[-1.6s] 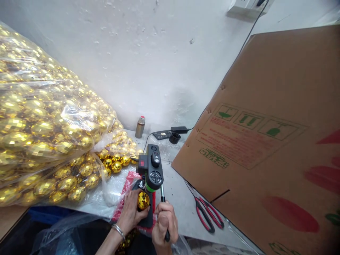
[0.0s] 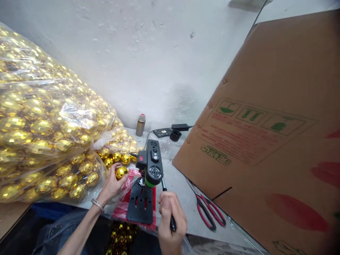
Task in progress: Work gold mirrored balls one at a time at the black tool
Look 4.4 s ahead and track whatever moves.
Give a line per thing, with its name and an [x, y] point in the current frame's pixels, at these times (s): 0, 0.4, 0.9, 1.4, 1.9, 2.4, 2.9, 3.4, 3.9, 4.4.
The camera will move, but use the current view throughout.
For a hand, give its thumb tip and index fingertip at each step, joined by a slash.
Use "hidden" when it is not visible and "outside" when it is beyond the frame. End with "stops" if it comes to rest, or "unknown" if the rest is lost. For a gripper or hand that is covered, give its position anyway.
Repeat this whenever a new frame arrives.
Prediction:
gold mirrored ball: [121, 173] [135, 192] [142, 197] [143, 198] [143, 198] [143, 198] [143, 198] [129, 236] hidden hidden
gold mirrored ball: hidden [119, 173] [119, 173] [119, 173] [119, 173] [119, 173] [119, 173] [119, 175] [127, 183] [136, 192]
metal tool lever with black grip: [168, 205] [170, 202] [170, 204] [165, 209] [164, 209] [164, 211] [164, 210] [166, 206] [171, 200] [171, 202]
left hand: [125, 173]/[121, 166] [138, 190]/[135, 185] [145, 202]/[143, 190] [146, 205]/[145, 194] [145, 204]/[144, 194] [147, 205]/[145, 192] [146, 203]/[145, 190] [125, 186]/[125, 175] unknown
right hand: [166, 199]/[160, 214] [167, 195]/[160, 207] [166, 199]/[160, 211] [164, 212]/[154, 219] [164, 212]/[153, 220] [164, 214]/[154, 220] [163, 207]/[155, 215] [164, 203]/[156, 216] [168, 190]/[162, 207] [167, 194]/[161, 208]

